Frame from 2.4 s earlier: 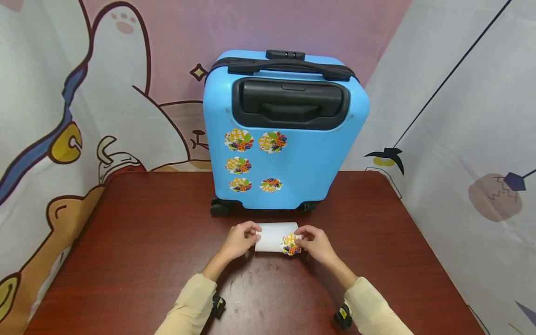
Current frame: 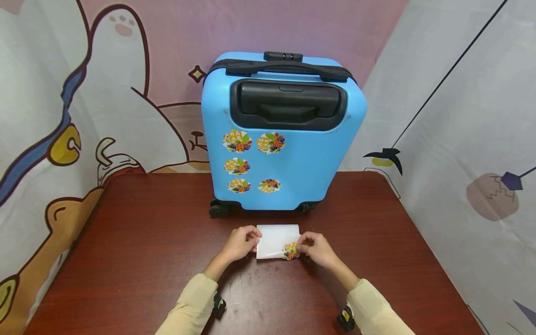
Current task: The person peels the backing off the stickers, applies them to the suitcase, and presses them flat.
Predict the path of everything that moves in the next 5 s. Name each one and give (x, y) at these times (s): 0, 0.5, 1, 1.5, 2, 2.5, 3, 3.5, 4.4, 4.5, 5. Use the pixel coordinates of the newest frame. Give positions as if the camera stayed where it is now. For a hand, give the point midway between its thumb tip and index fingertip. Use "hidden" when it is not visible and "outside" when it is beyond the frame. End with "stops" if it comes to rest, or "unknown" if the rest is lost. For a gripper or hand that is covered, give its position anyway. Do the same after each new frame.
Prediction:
round fruit sticker: (291, 250) (295, 248) (299, 237) (292, 225) (283, 225) (283, 215) (292, 198) (298, 190) stops
left hand: (265, 239) (263, 241) (262, 237) (272, 224) (280, 223) (281, 213) (289, 197) (294, 190) stops
right hand: (303, 248) (308, 245) (312, 235) (305, 223) (296, 221) (298, 215) (305, 199) (311, 190) stops

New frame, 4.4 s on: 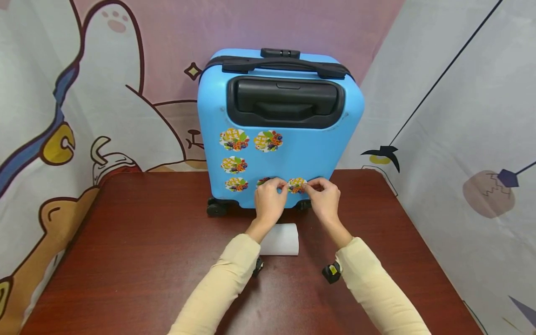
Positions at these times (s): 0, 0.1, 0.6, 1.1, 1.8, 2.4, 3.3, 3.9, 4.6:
right hand: (310, 185) (310, 185) (311, 185) (310, 188) (301, 184) (301, 194) (303, 185) (307, 186) (308, 190)

